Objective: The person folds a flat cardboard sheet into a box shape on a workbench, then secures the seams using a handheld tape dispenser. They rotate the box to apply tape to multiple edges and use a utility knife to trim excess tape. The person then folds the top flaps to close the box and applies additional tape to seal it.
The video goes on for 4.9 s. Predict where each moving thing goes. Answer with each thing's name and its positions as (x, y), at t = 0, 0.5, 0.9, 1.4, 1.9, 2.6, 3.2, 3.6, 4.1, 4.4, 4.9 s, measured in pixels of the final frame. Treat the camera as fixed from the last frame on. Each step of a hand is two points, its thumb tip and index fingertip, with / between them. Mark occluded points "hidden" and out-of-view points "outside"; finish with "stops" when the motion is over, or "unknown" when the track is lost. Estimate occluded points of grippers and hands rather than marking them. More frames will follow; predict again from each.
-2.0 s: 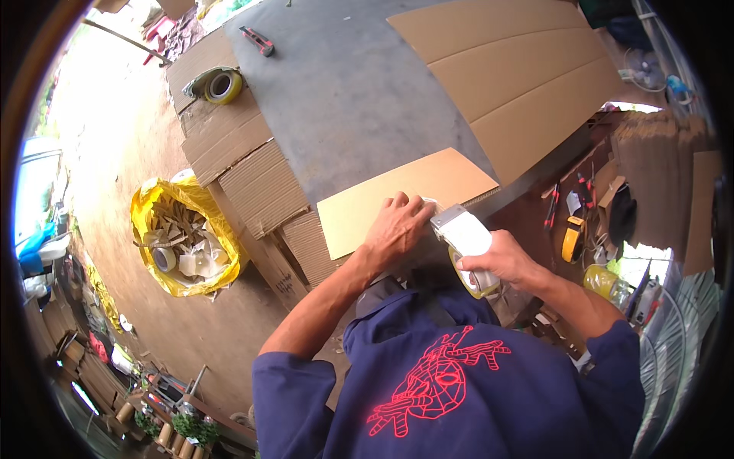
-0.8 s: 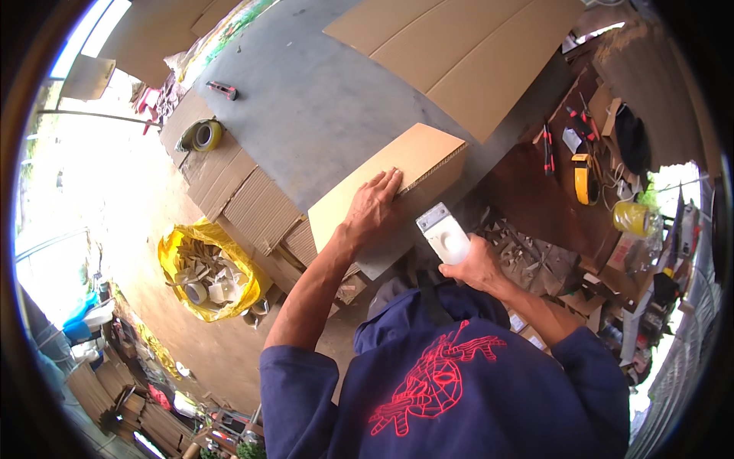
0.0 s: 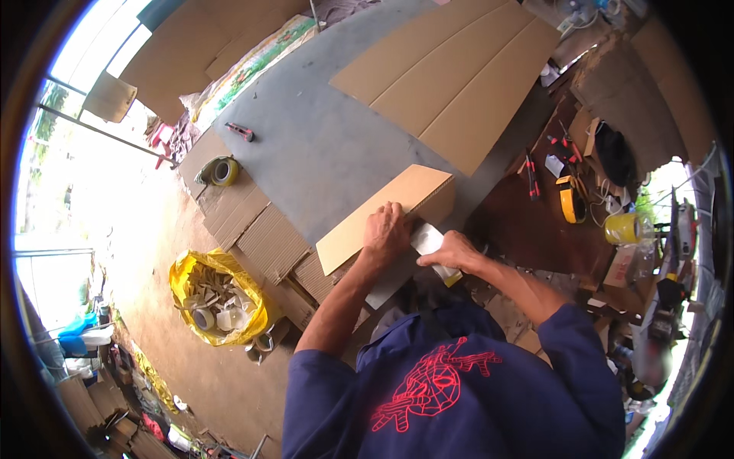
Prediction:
brown cardboard box: (390, 218) (393, 220) (394, 219) (408, 222) (408, 214) (390, 217) (404, 206) (403, 212) (389, 218) stops
white handheld tape dispenser: (432, 246) (440, 271) (463, 253) (475, 256) (461, 236) (449, 216) (444, 221) (448, 236) (458, 227) (465, 226) (463, 268)
left hand: (410, 220)/(397, 212) (410, 221)/(399, 211) (409, 208)/(395, 195) (458, 238)/(459, 242) (431, 195)/(429, 197) (414, 183)/(411, 182) (433, 202)/(434, 186) (432, 209)/(430, 189) (440, 202)/(428, 196) (439, 197)/(429, 192) (440, 196)/(432, 191)
right hand: (424, 263)/(444, 257) (425, 282)/(443, 269) (460, 280)/(472, 259) (477, 280)/(480, 243) (465, 263)/(474, 240) (451, 242)/(463, 225) (446, 243)/(458, 226) (450, 257)/(460, 239) (450, 239)/(464, 235) (448, 227)/(464, 223) (442, 271)/(457, 260)

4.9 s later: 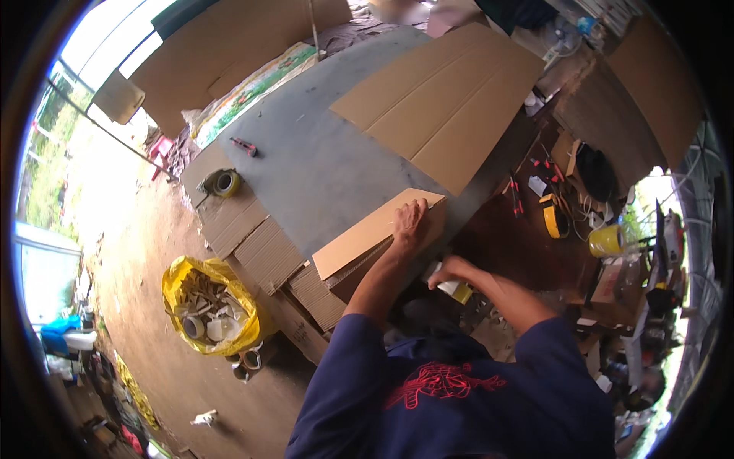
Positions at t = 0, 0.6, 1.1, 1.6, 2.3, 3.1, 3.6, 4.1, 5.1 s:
brown cardboard box: (382, 239) (383, 240) (397, 220) (394, 215) (394, 215) (395, 212) (389, 214) (391, 219) (398, 217)
white handheld tape dispenser: (451, 285) (456, 295) (456, 280) (425, 283) (400, 281) (390, 269) (390, 267) (395, 273) (397, 289)
left hand: (428, 217)/(420, 213) (341, 277)/(334, 255) (362, 255)/(358, 243) (393, 260)/(394, 259) (368, 260)/(367, 260) (348, 248)/(345, 246) (352, 271)/(345, 245) (366, 269)/(363, 250) (374, 275)/(359, 250)
right hand: (431, 287)/(445, 278) (455, 315)/(461, 303) (460, 303)/(463, 286) (433, 305)/(436, 280) (408, 306)/(417, 281) (396, 294)/(413, 275) (395, 293)/(412, 277) (401, 300)/(417, 283) (402, 307)/(412, 292)

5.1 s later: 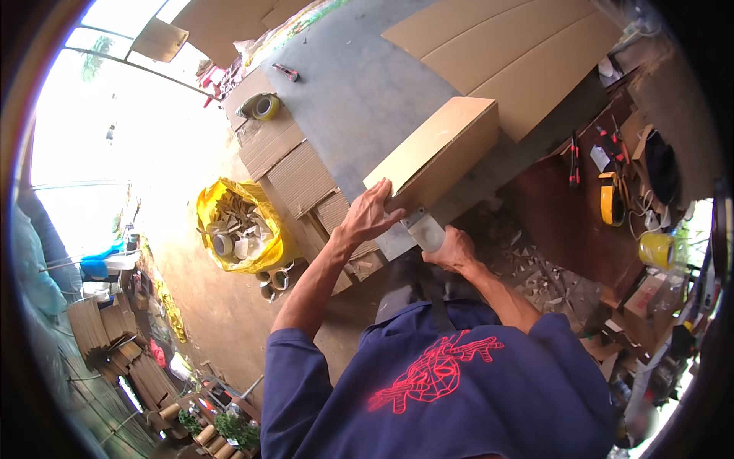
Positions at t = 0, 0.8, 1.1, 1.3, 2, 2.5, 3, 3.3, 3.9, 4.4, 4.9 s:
brown cardboard box: (436, 154) (439, 153) (436, 154) (434, 151) (438, 151) (436, 150) (439, 148) (438, 154) (427, 147) (429, 142) (422, 145)
white handheld tape dispenser: (425, 232) (417, 227) (421, 228) (423, 224) (435, 229) (435, 230) (434, 229) (432, 263) (472, 261) (481, 263) (456, 298)
left hand: (400, 212)/(389, 183) (399, 210)/(384, 186) (401, 211)/(383, 189) (405, 208)/(386, 186) (410, 204)/(397, 183) (408, 199)/(397, 182) (405, 193)/(398, 181) (411, 202)/(398, 175) (414, 200)/(385, 181) (418, 208)/(375, 198) (434, 266)/(442, 274)
right hand: (426, 253)/(442, 238) (420, 246)/(429, 231) (421, 247)/(430, 227) (424, 248)/(436, 235) (422, 237)/(447, 230) (416, 233)/(440, 225) (409, 232)/(433, 221) (415, 272)/(432, 256) (462, 278)/(473, 270) (472, 285)/(491, 265) (454, 319)/(468, 287)

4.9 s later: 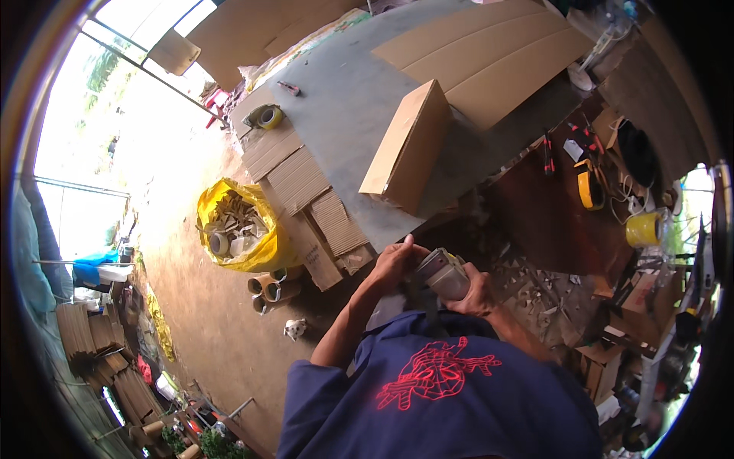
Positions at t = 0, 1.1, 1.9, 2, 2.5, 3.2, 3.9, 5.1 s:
white handheld tape dispenser: (444, 275) (386, 247) (388, 247) (388, 246) (399, 249) (450, 219) (449, 208) (452, 227)
left hand: (420, 243)/(429, 253) (370, 173)/(375, 174) (382, 170)/(375, 159) (383, 166)/(377, 156) (395, 201)/(387, 160) (395, 202)/(389, 160) (397, 202)/(392, 160) (411, 198)/(401, 157)
right hand: (444, 297)/(455, 264) (376, 262)/(394, 253) (378, 259)/(396, 251) (378, 259)/(397, 250) (388, 264)/(401, 258) (454, 233)/(456, 221) (453, 225)/(455, 217) (434, 222)/(437, 218)

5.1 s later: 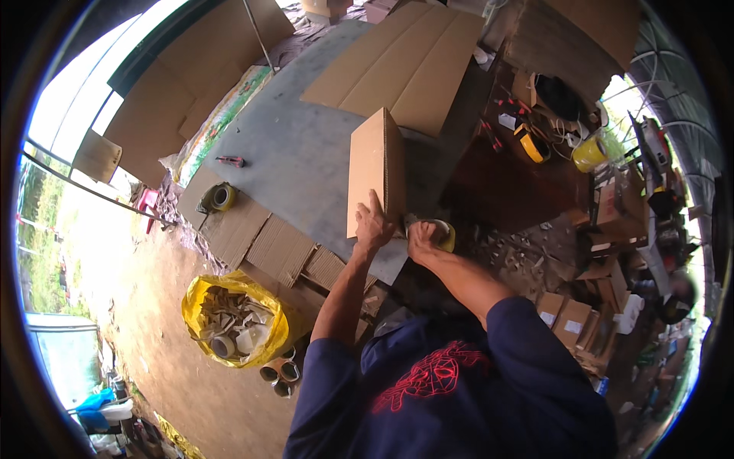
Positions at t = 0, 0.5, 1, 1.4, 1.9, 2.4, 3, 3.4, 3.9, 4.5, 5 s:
brown cardboard box: (376, 172) (374, 174) (369, 176) (368, 176) (370, 180) (371, 180) (370, 181) (372, 180) (389, 196) (387, 199) (366, 180)
white handheld tape dispenser: (431, 234) (432, 234) (421, 245) (430, 225) (431, 220) (438, 252) (469, 256) (473, 250) (478, 252) (471, 259) (461, 252)
left hand: (392, 224)/(367, 193) (396, 219)/(369, 191) (392, 221)/(361, 196) (388, 224)/(362, 193) (386, 235)/(353, 214) (394, 253)/(369, 248) (397, 254)/(391, 243) (398, 247)/(395, 234) (367, 273)/(358, 268) (332, 218)/(338, 224) (337, 220)/(336, 221)
right hand: (414, 237)/(414, 233) (410, 239)/(411, 233) (397, 250)/(401, 248) (416, 238)/(419, 232) (425, 235)/(426, 223) (443, 267)/(445, 253) (472, 270)/(478, 257) (477, 263)/(485, 253) (482, 263)/(484, 252) (475, 269)/(475, 256) (466, 264)/(464, 249)

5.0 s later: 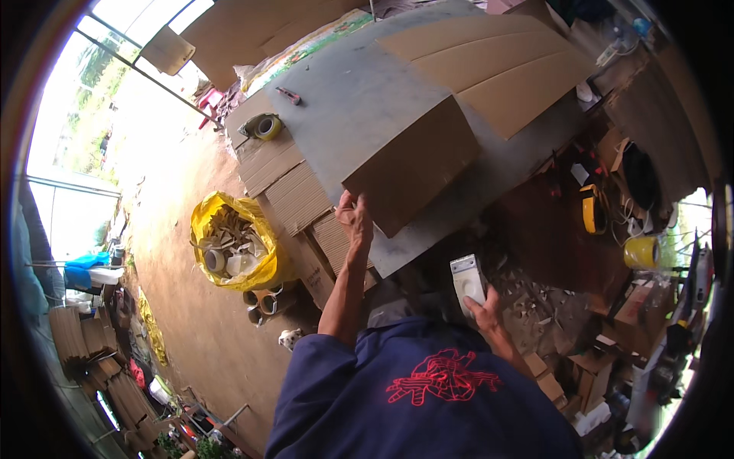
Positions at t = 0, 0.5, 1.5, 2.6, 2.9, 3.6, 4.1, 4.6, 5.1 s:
white handheld tape dispenser: (468, 283) (447, 276) (388, 271) (380, 257) (384, 263) (429, 251) (441, 233) (438, 243) (474, 238)
left hand: (364, 193)/(364, 194) (385, 237)/(380, 233) (343, 204)/(348, 207) (373, 188)/(366, 180) (397, 214)/(382, 179) (384, 219)/(376, 177) (387, 222)/(377, 178) (388, 218)/(382, 176) (398, 218)/(391, 177)
right hand: (466, 299)/(474, 282) (449, 298)/(456, 275) (386, 286)/(402, 273) (369, 275)/(386, 267) (370, 278)/(385, 269) (421, 274)/(429, 261) (431, 249)/(440, 233) (422, 243)/(431, 232) (455, 232)/(461, 228)

